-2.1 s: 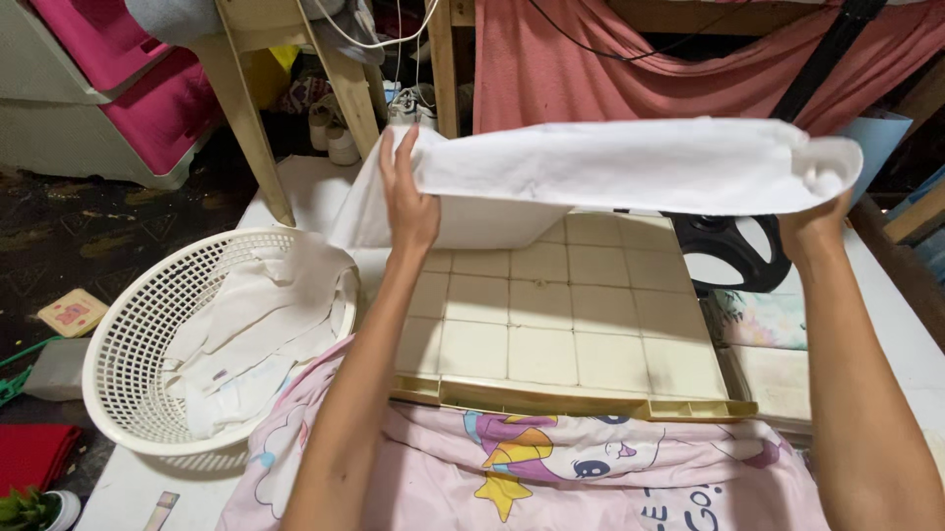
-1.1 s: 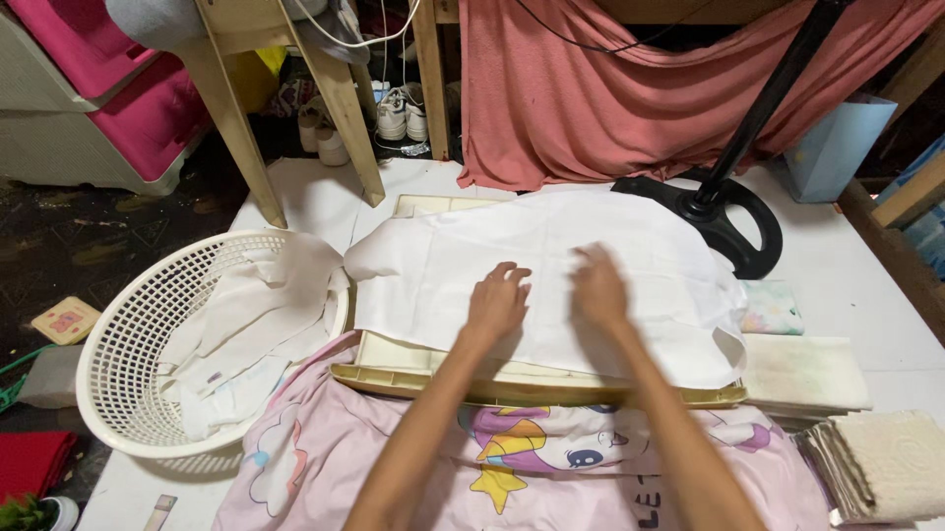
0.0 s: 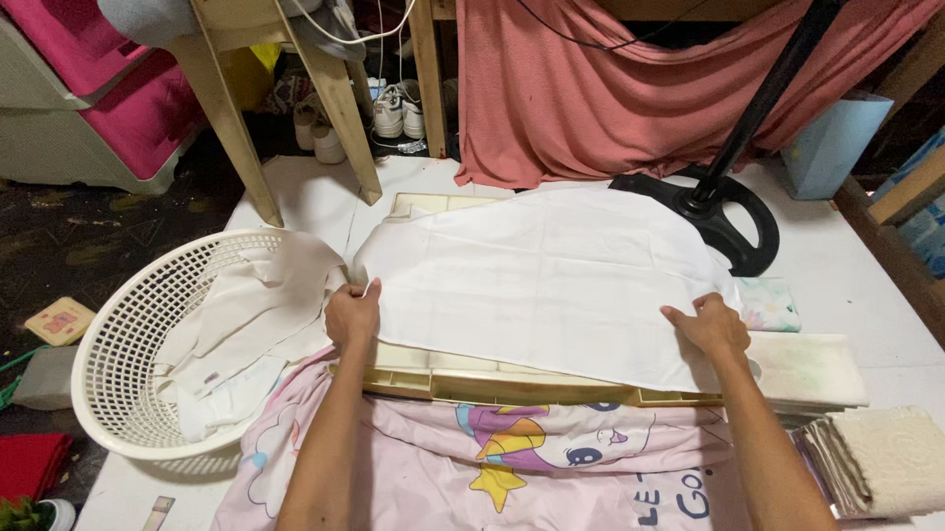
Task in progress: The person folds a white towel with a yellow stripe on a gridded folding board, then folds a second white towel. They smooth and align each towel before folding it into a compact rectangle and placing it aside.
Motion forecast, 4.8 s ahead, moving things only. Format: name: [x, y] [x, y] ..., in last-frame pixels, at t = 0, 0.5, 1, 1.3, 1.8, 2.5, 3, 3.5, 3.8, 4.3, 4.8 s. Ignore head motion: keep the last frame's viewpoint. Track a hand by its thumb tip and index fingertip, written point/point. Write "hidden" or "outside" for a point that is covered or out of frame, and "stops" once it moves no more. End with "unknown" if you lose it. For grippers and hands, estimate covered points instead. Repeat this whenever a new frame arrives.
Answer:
white towel: [543, 286] [540, 235] [538, 244] [536, 295] [548, 296] [543, 296] [549, 298] [534, 322] [528, 294] [539, 276] [559, 262]
left hand: [377, 283]/[366, 298] [351, 191]/[364, 203] [347, 260]/[325, 271] [373, 311]/[338, 291] [477, 288]/[457, 240] [552, 329]/[541, 340] [484, 242]/[504, 206] [500, 224]/[504, 213] [488, 176]/[470, 167] [436, 166]/[425, 159] [420, 154]/[410, 160]
right hand: [664, 311]/[701, 305] [719, 207]/[734, 212] [707, 240]/[714, 238] [677, 307]/[698, 304] [602, 279]/[613, 275] [525, 287]/[539, 287] [555, 256]/[536, 239] [588, 254]/[563, 239] [604, 265]/[602, 267] [657, 226]/[676, 210] [724, 181]/[726, 182]

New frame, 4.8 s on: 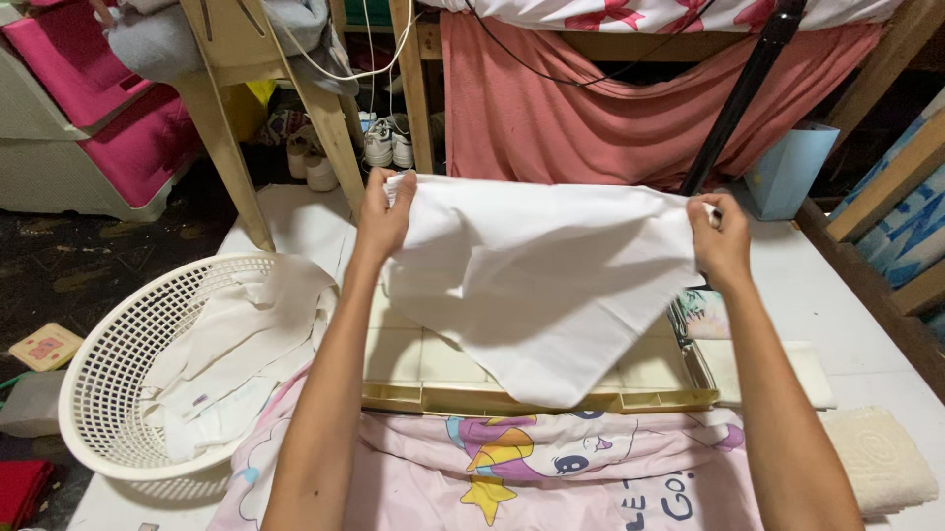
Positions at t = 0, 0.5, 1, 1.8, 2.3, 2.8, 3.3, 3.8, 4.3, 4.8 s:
white towel: [543, 277] [529, 314] [515, 302] [499, 309] [498, 310] [507, 295] [518, 307] [510, 303] [507, 298] [513, 290]
left hand: [413, 178]/[403, 184] [400, 185]/[397, 170] [405, 208]/[400, 192] [400, 222]/[396, 222] [405, 310]/[393, 315] [410, 301]/[388, 304] [413, 302]/[393, 277] [418, 316]/[392, 300] [418, 322]/[391, 324] [417, 296]/[418, 293]
right hand: [690, 201]/[692, 203] [700, 186]/[691, 178] [675, 197]/[674, 199] [648, 209]/[665, 194] [608, 310]/[628, 318] [628, 294]/[637, 281] [643, 317]/[654, 289] [640, 308]/[651, 300] [623, 312]/[635, 321] [641, 253]/[637, 258]

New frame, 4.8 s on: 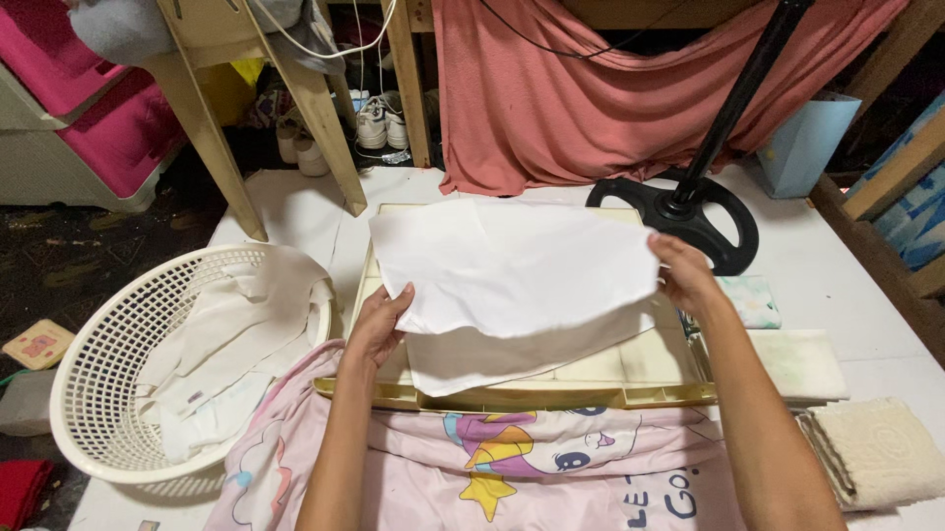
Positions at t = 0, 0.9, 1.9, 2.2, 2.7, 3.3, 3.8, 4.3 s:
white towel: [514, 280] [508, 289] [539, 147] [521, 253] [517, 270] stops
left hand: [413, 289]/[414, 285] [435, 357]/[420, 352] [382, 161]/[371, 122] [400, 284]/[390, 272] [405, 323]/[398, 321] [402, 339]/[402, 326] [404, 355]/[384, 315] [510, 306]/[506, 278]
right hand: [649, 239]/[645, 243] [632, 299]/[650, 305] [698, 143]/[696, 135] [650, 266]/[653, 269] [642, 308]/[651, 317] [651, 319]/[654, 321] [647, 328]/[662, 312] [514, 304]/[516, 279]

